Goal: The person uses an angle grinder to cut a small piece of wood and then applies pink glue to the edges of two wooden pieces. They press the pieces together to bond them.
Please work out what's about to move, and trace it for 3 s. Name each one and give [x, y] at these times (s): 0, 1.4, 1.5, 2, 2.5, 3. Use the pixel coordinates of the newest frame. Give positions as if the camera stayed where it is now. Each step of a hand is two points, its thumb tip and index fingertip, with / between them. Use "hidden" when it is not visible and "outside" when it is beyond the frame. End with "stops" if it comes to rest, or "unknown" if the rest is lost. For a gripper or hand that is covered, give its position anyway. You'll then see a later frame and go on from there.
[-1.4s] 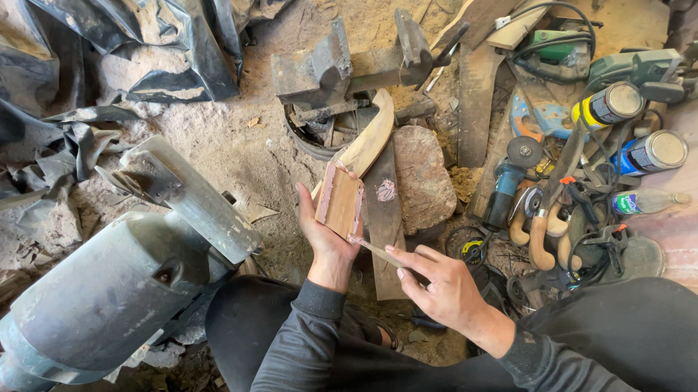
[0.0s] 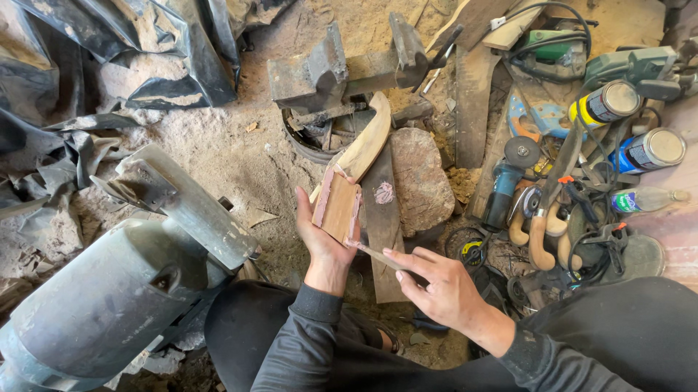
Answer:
flat wooden piece with pink-glued edges: [337, 206] [352, 212] [349, 212] [333, 207] stops
thin wooden glue stick: [378, 255] [400, 227] [393, 235] [410, 204] [407, 202] [398, 186]
left hand: [293, 188]/[336, 169] [310, 187]/[352, 174] [308, 187]/[350, 174] [290, 187]/[331, 170] [284, 184]/[325, 167] [289, 186]/[328, 168]
right hand: [400, 276]/[387, 249] [416, 248]/[407, 217] [411, 257]/[402, 229] [419, 214]/[416, 196] [411, 212]/[407, 198] [412, 210]/[407, 189]

